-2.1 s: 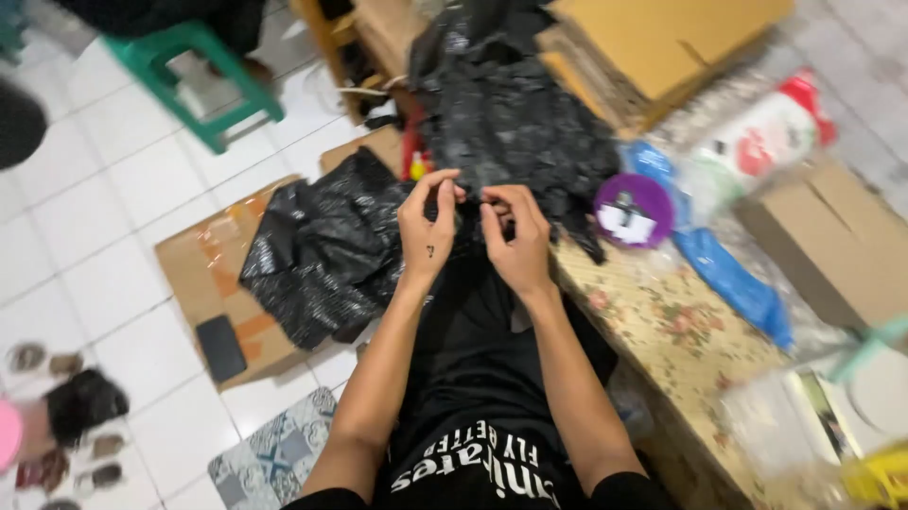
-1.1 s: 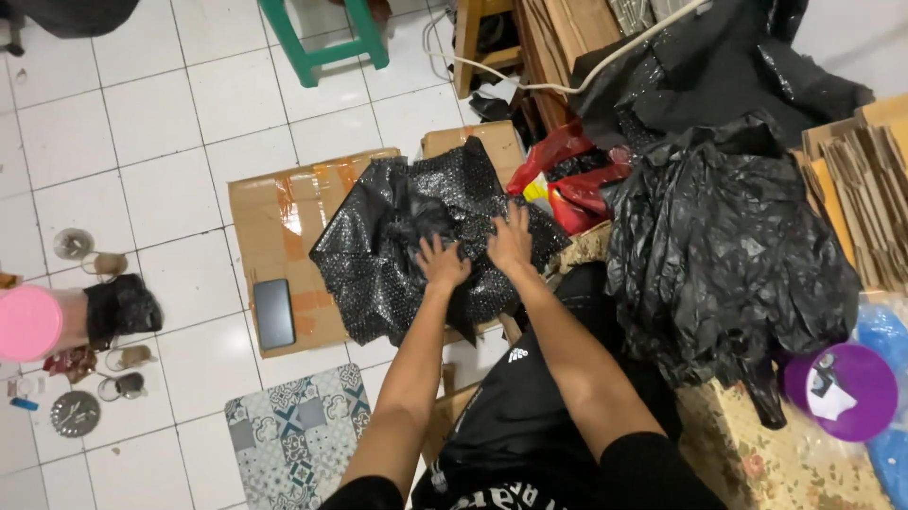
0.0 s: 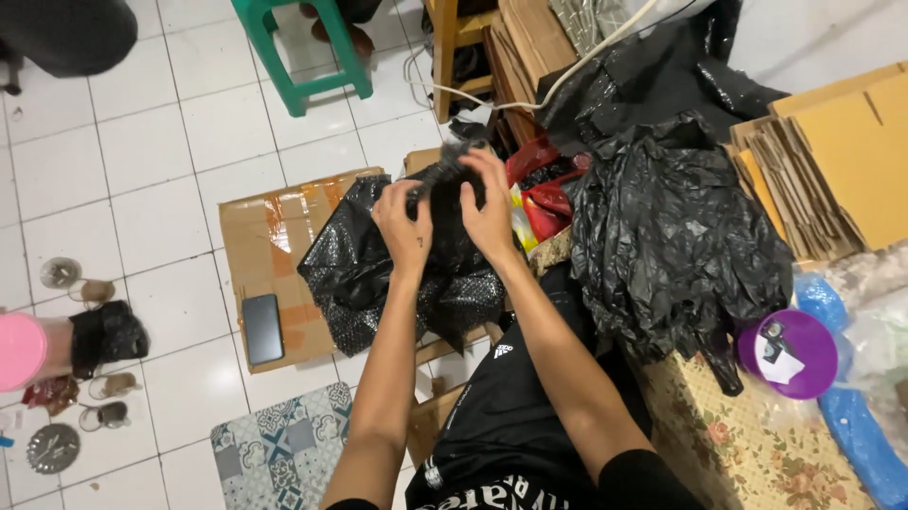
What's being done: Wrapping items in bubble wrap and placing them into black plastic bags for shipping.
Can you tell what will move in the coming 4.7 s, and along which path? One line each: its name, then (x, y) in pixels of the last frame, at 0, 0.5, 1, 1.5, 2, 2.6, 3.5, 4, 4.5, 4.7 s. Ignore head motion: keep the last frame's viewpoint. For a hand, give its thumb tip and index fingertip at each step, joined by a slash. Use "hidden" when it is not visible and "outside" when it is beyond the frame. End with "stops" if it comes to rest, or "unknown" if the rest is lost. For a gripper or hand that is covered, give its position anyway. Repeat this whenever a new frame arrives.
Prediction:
black bubble wrap sheet: (448, 198) (445, 152) (589, 213) (839, 378) outside outside outside outside outside outside
left hand: (424, 195)/(423, 184) (419, 154)/(376, 146) (561, 188)/(507, 141) (847, 273)/(876, 278) outside outside outside outside outside outside
right hand: (467, 184)/(460, 160) (482, 184)/(527, 131) (626, 241)/(659, 246) outside outside outside outside outside outside outside

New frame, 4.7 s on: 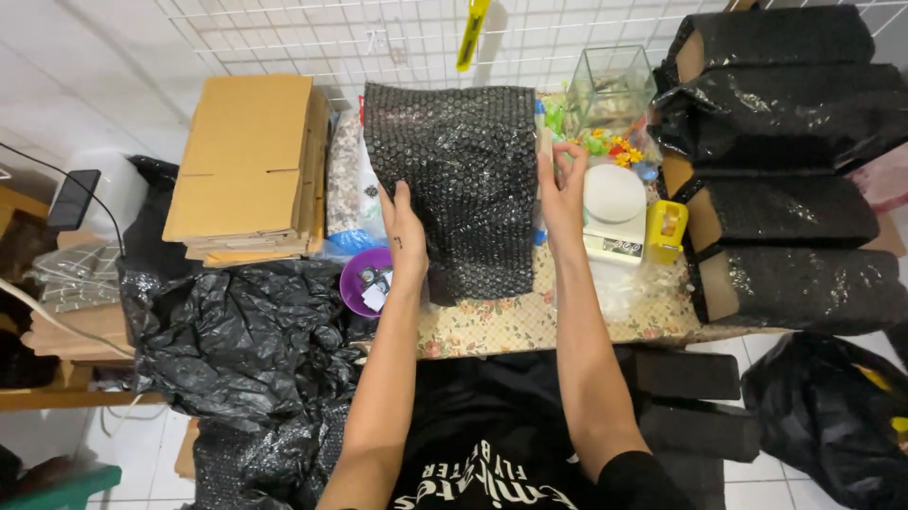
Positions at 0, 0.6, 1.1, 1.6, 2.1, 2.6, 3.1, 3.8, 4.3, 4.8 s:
black bubble wrap sheet: (461, 191) (473, 199) (459, 211) (445, 218) (446, 207) (457, 213) (455, 215) (486, 220) (483, 209) (482, 171)
mint green plastic scoop: hidden (562, 159) (507, 125) (387, 134) (379, 65) (386, 65) (402, 83) stops
left hand: (404, 179)/(378, 185) (432, 189)/(410, 149) (469, 179)/(450, 130) (370, 154)/(357, 109) (389, 151)/(388, 130) (404, 167)/(401, 147) (416, 165)/(396, 143) (442, 175)/(417, 137) (432, 163)/(406, 133) (417, 152)/(380, 117)
right hand: (545, 153)/(556, 142) (565, 191)/(577, 168) (526, 151)/(520, 137) (377, 156)/(369, 128) (367, 73)/(360, 37) (380, 77)/(376, 53) (505, 131)/(509, 115) (570, 154)/(574, 153) (541, 149)/(554, 136) (625, 136)/(645, 126)

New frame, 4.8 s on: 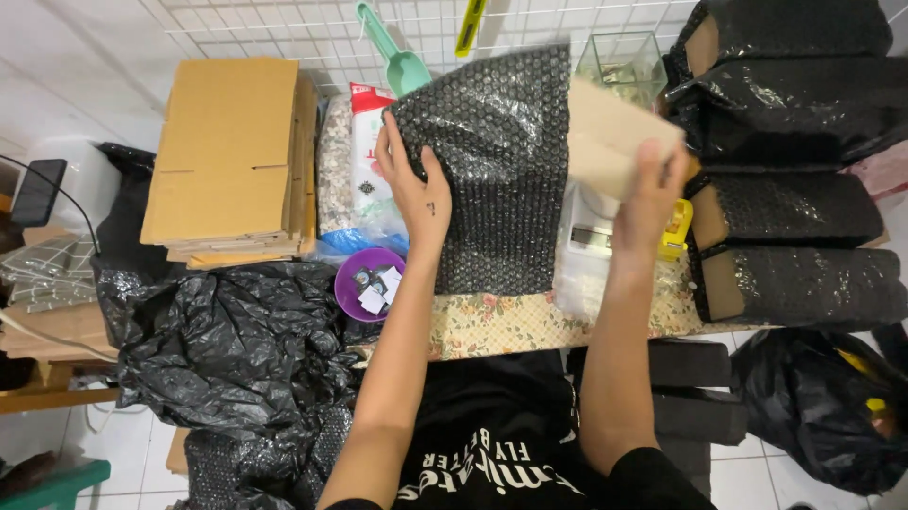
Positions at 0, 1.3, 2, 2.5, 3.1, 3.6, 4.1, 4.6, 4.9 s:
black bubble wrap sheet: (494, 170) (497, 195) (496, 202) (497, 203) (496, 209) (502, 164) (501, 155) (500, 152) (506, 150)
small brown cardboard box: (621, 139) (503, 145) (497, 160) (498, 159) (499, 166) (504, 145) stops
left hand: (422, 148)/(384, 111) (546, 233)/(541, 207) (541, 245)/(544, 234) (525, 305)/(519, 261) (526, 249)/(528, 241) (517, 146)/(514, 140) (462, 143)/(457, 139) (459, 150)/(453, 140) (519, 146)/(517, 125)
right hand: (647, 135)/(668, 124) (563, 126)/(569, 119) (544, 131)/(553, 136) (545, 136)/(547, 135) (529, 168)/(530, 150) (532, 179)/(539, 145) (570, 151)/(561, 160) (555, 142)/(561, 143) (575, 129)/(570, 134)

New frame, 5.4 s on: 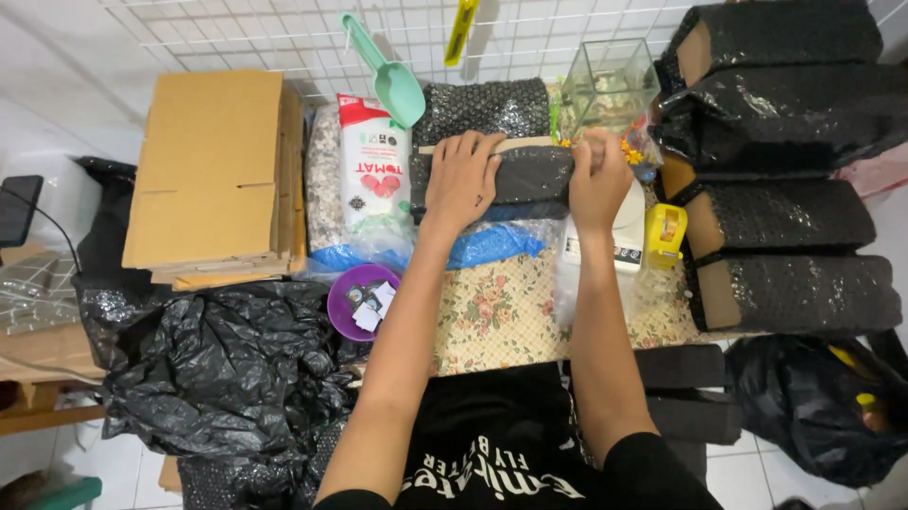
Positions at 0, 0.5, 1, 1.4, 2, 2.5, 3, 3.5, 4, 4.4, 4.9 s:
black bubble wrap sheet: (499, 163) (496, 162) (500, 173) (497, 179) (485, 184) stops
small brown cardboard box: (497, 164) (488, 166) (494, 171) (495, 181) (486, 186) stops
left hand: (498, 155)/(502, 141) (489, 156)/(502, 140) (492, 153)/(490, 106) (496, 155)/(488, 109) (476, 136)/(492, 140) (476, 127)/(466, 144) (459, 163)/(438, 151) (490, 194)/(479, 149) (499, 218)/(474, 177) (473, 216)/(458, 174) (468, 184)/(447, 137)
right hand: (578, 143)/(582, 134) (519, 108)/(537, 78) (547, 149)/(533, 143) (509, 157)/(517, 140) (526, 168)/(516, 170) (529, 177)/(520, 178) (531, 177)/(523, 176) (532, 176)/(524, 179) (516, 217)/(535, 181) (509, 227)/(533, 172) (516, 219)/(542, 150)

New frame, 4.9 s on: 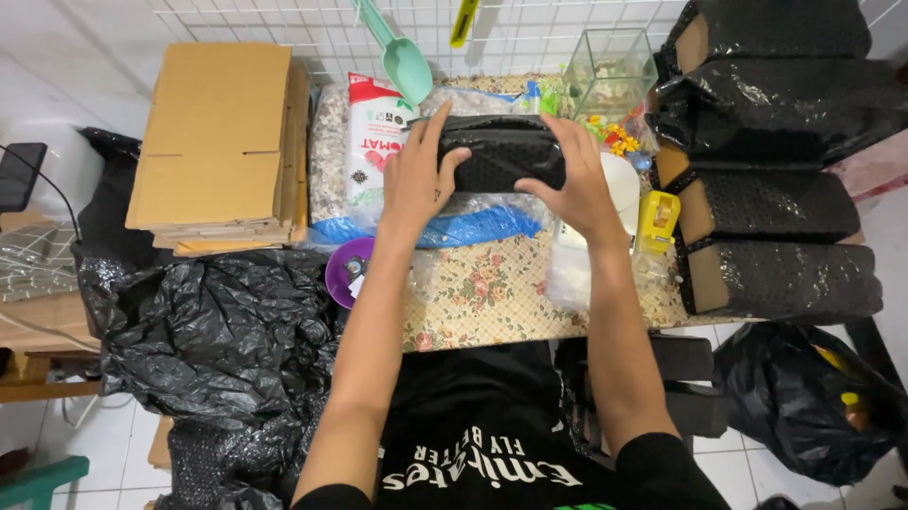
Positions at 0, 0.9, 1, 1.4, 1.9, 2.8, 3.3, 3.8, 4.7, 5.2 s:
yellow tape dispenser: (657, 220) (657, 220) (657, 220) (657, 220) (657, 220) (680, 214) stops
left hand: (469, 149)/(450, 102) (468, 135)/(427, 131) (465, 133)/(422, 136) (461, 128)/(431, 123) (587, 204)/(597, 192) (679, 214)/(687, 202) (680, 215)/(695, 199) (674, 208)/(689, 201) (670, 219)/(687, 206) (676, 219)/(693, 199)
right hand: (514, 186)/(542, 116) (520, 125)/(556, 109) (526, 120)/(552, 114) (530, 131)/(536, 122) (644, 185)/(647, 182) (675, 227)/(677, 232) (681, 234)/(684, 239) (688, 236)/(695, 233) (677, 222)/(679, 226) (685, 227)/(685, 228)

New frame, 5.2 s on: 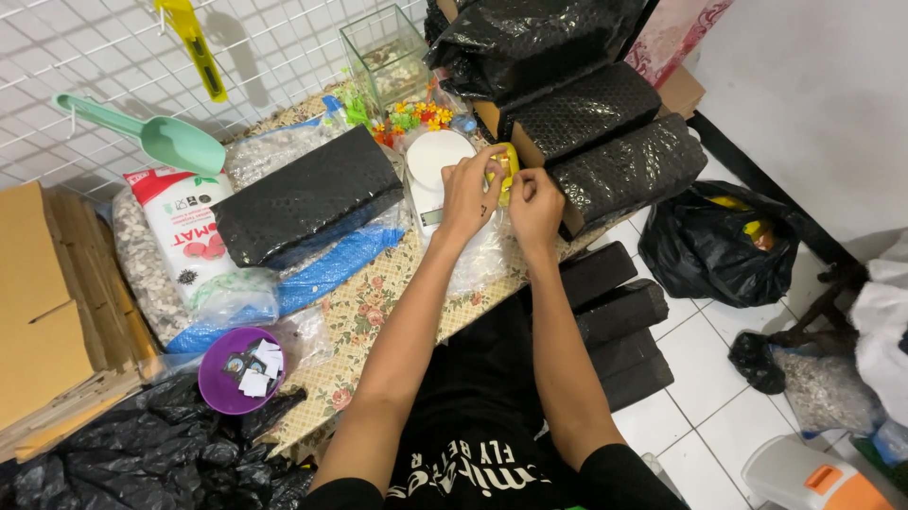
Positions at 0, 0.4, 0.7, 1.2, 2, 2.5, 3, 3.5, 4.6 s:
right hand: (516, 179)/(516, 180) (528, 170)/(511, 187) (516, 176)/(508, 186) (514, 193)/(509, 199) (514, 194)/(506, 200) (515, 190)/(507, 198) (521, 187)/(511, 201) (513, 191)/(510, 197) (527, 199)/(520, 199)

